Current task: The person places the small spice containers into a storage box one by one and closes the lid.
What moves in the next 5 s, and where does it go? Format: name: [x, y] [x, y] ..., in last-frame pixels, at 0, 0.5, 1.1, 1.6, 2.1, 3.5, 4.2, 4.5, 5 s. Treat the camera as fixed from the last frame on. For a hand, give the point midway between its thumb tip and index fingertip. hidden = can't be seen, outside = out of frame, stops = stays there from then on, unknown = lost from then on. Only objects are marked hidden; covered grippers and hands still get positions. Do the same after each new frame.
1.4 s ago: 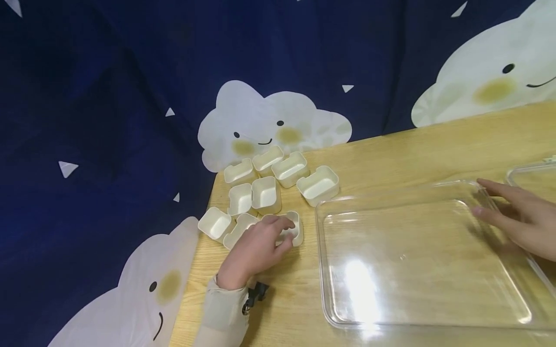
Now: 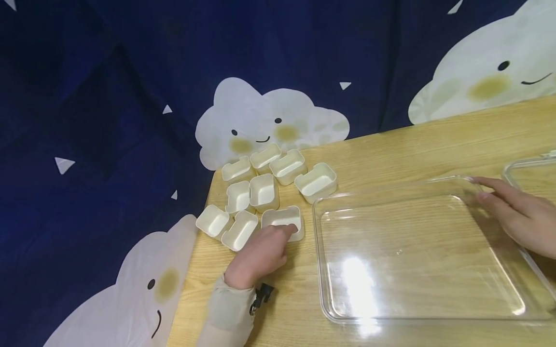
small cream spice container: [283, 224] [283, 224] [283, 224] [285, 223] [290, 216] [343, 209] [395, 228] [413, 237] [450, 243]
left hand: [289, 245] [289, 245] [289, 244] [289, 243] [290, 230] [341, 222] [393, 238] [412, 243] [451, 256]

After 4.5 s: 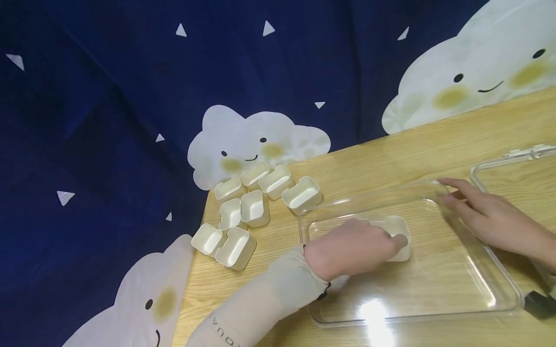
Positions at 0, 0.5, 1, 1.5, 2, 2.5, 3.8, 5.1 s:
small cream spice container: [386, 238] [419, 242] [435, 248] [452, 256] [462, 263] [469, 276] [469, 282] [466, 282]
left hand: [385, 244] [421, 254] [439, 267] [458, 280] [473, 295] [480, 308] [456, 302] [357, 212]

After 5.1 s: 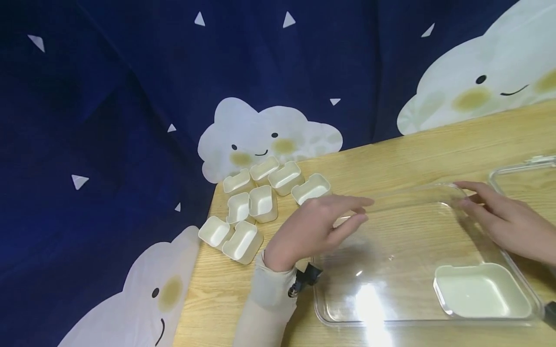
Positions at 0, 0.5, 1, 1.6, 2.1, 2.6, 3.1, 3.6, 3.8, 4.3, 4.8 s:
left hand: [371, 211] [349, 199] [325, 190] [315, 194] [320, 198] [320, 202] [318, 198] [317, 199] [317, 199] [315, 200] [311, 199]

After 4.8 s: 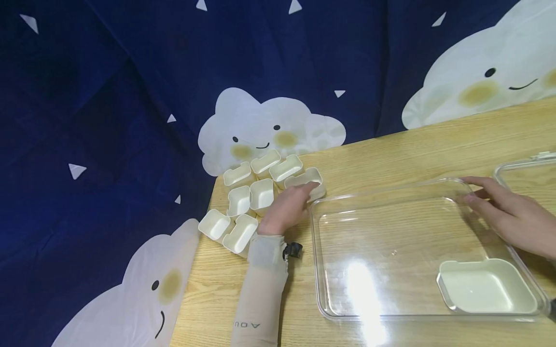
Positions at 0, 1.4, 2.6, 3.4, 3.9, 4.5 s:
small cream spice container: [305, 184] [310, 175] [331, 183] [355, 207] [361, 222] [369, 234]
left hand: [314, 193] [320, 188] [338, 199] [363, 222] [368, 236] [374, 249]

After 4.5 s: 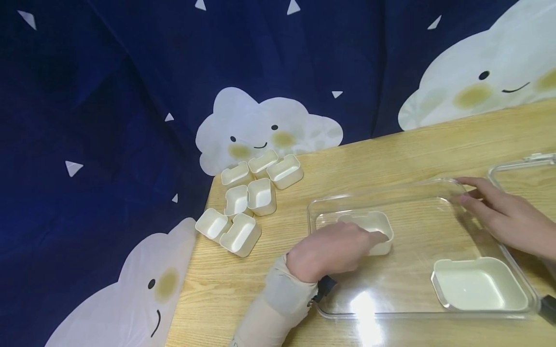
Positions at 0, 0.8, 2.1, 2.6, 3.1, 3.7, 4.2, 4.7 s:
small cream spice container: [366, 233] [379, 243] [399, 261] [400, 267] [396, 266] [403, 269] [407, 277] [410, 286]
left hand: [370, 248] [378, 259] [408, 292] [399, 300] [389, 289] [396, 294] [397, 300] [393, 305]

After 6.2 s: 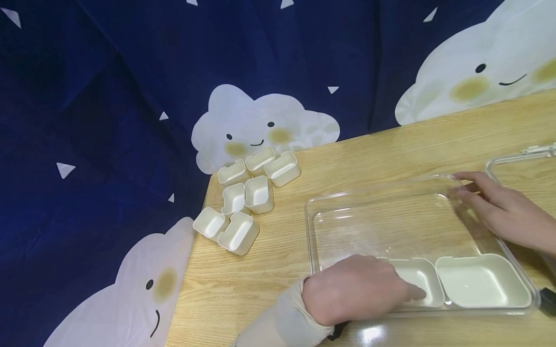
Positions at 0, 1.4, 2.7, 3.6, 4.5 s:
left hand: [400, 300] [374, 237] [299, 175] [295, 175] [301, 178]

